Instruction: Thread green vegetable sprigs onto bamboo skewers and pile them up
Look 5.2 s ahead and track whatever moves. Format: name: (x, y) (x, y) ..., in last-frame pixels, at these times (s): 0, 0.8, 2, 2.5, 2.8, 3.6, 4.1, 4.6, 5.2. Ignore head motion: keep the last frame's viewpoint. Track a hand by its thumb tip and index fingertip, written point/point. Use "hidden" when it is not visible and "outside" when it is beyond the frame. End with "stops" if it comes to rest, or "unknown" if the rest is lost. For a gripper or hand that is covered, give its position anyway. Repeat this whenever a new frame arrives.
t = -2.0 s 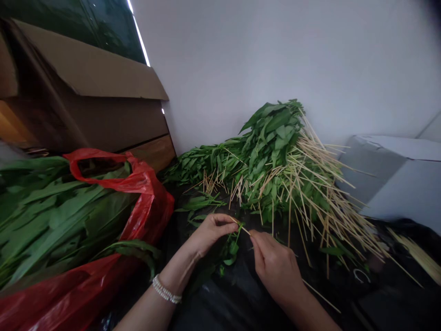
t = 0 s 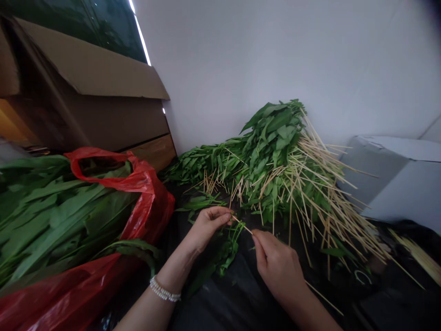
bamboo skewer with threaded greens: (247, 230) (248, 230) (248, 230) (248, 231) (247, 231) (236, 247) (238, 243) (248, 229) (248, 230)
left hand: (233, 215)/(233, 212) (235, 218)/(232, 214) (233, 216)/(232, 215) (234, 217)/(233, 216) (234, 220)/(234, 218) (235, 219)/(236, 218) (230, 222)/(234, 222) (232, 212)/(231, 211) (233, 217)/(231, 210)
right hand: (258, 238)/(250, 235) (258, 238)/(251, 235) (258, 238)/(250, 235) (258, 239)/(250, 236) (257, 240)/(249, 236) (248, 252)/(244, 260) (249, 250)/(244, 256) (258, 238)/(251, 237) (258, 238)/(251, 238)

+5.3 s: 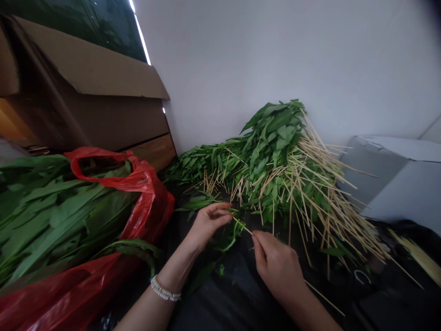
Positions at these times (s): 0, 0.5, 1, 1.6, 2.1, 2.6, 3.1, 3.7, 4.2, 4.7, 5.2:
bamboo skewer with threaded greens: (248, 230) (247, 231) (247, 230) (243, 233) (236, 245) (237, 242) (246, 228) (251, 224) (248, 227) stops
green vegetable sprig: (198, 202) (198, 202) (198, 202) (198, 202) (198, 202) (198, 202) (206, 192) (210, 229) (217, 228) stops
left hand: (234, 217)/(231, 207) (237, 220)/(231, 202) (234, 218)/(233, 218) (219, 201)/(224, 208) (209, 197)/(212, 197) (217, 206)/(219, 189) (212, 191)/(218, 184) (216, 207)/(218, 208) (228, 217)/(228, 218) (230, 213)/(229, 213) (232, 216)/(231, 215)
right hand: (258, 238)/(251, 239) (257, 238)/(252, 242) (258, 238)/(251, 241) (254, 242)/(248, 246) (248, 250)/(241, 254) (252, 248)/(243, 248) (258, 236)/(251, 235) (260, 234)/(256, 232) (258, 235)/(252, 233) (257, 237)/(249, 230) (257, 237)/(248, 231)

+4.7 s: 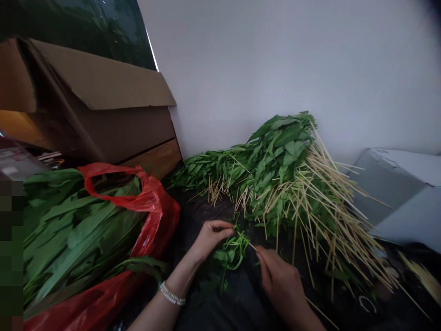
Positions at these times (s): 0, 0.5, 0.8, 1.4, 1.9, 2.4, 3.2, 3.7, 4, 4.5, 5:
bamboo skewer with threaded greens: (250, 244) (250, 245) (250, 245) (249, 246) (251, 244) (253, 244) (249, 245) (249, 245) (249, 246) (248, 247) (237, 268)
left hand: (236, 231)/(234, 228) (238, 234)/(236, 231) (238, 235)/(236, 232) (238, 237)/(236, 236) (237, 241)/(236, 240) (240, 246)/(240, 245) (236, 231)/(239, 235) (237, 234)/(239, 239) (235, 234)/(239, 237) (238, 237)/(241, 245) (229, 228)/(230, 229)
right hand: (263, 258)/(254, 248) (262, 258)/(253, 249) (261, 257)/(252, 249) (259, 258)/(251, 252) (262, 256)/(253, 250) (263, 255)/(255, 250) (261, 257)/(252, 251) (260, 257)/(251, 251) (259, 257)/(251, 252) (259, 258)/(251, 252) (248, 273)/(245, 282)

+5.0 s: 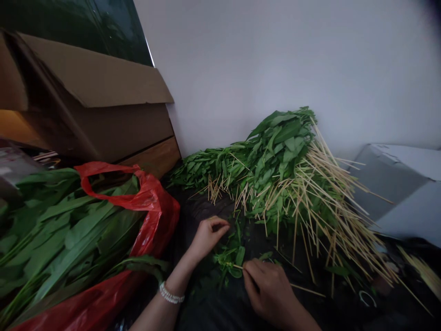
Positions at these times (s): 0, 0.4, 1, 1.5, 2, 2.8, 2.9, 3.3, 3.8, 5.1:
bamboo skewer with threaded greens: (237, 266) (237, 262) (249, 242) (248, 243) (248, 243) (242, 252) (241, 252) (247, 243) stops
left hand: (228, 226)/(230, 226) (229, 236)/(231, 235) (234, 229)/(233, 226) (236, 231)/(234, 228) (235, 231)/(234, 229) (224, 228)/(224, 227) (222, 232)/(224, 230) (223, 223)/(225, 216) (235, 231)/(235, 227) (236, 230)/(237, 227)
right hand: (248, 270)/(245, 279) (249, 268)/(245, 274) (259, 254)/(252, 248) (258, 254)/(250, 250) (259, 255)/(250, 250) (252, 261)/(246, 263) (252, 261)/(245, 262) (257, 255)/(250, 252) stops

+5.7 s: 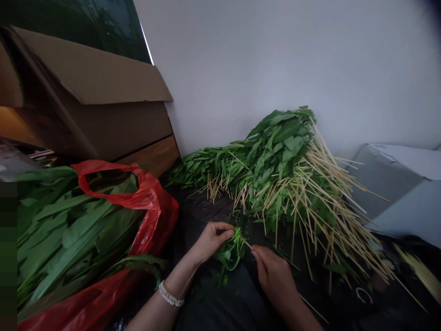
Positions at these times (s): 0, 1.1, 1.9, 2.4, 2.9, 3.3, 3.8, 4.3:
bamboo skewer with threaded greens: (247, 243) (252, 207) (299, 102) (308, 123) hidden hidden hidden hidden
left hand: (238, 232)/(238, 234) (232, 232)/(227, 213) (227, 235)/(233, 230) (221, 218)/(225, 223) (221, 226)/(213, 228) (221, 225)/(219, 227) (228, 224)/(225, 222) (229, 225)/(225, 222)
right hand: (258, 254)/(248, 250) (276, 236)/(268, 229) (329, 132)/(319, 123) (326, 140)/(318, 134) (356, 174)/(349, 168) unknown

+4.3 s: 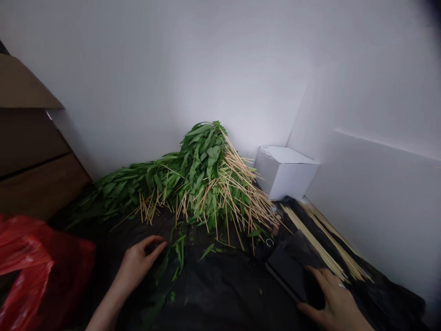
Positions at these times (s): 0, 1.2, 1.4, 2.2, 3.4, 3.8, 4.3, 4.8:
right hand: (305, 299)/(303, 271) (318, 287)/(317, 269) (323, 311)/(316, 286) (318, 291)/(309, 271) (312, 289)/(306, 271) (311, 294)/(305, 273) (314, 308)/(307, 283) (311, 330)/(305, 310)

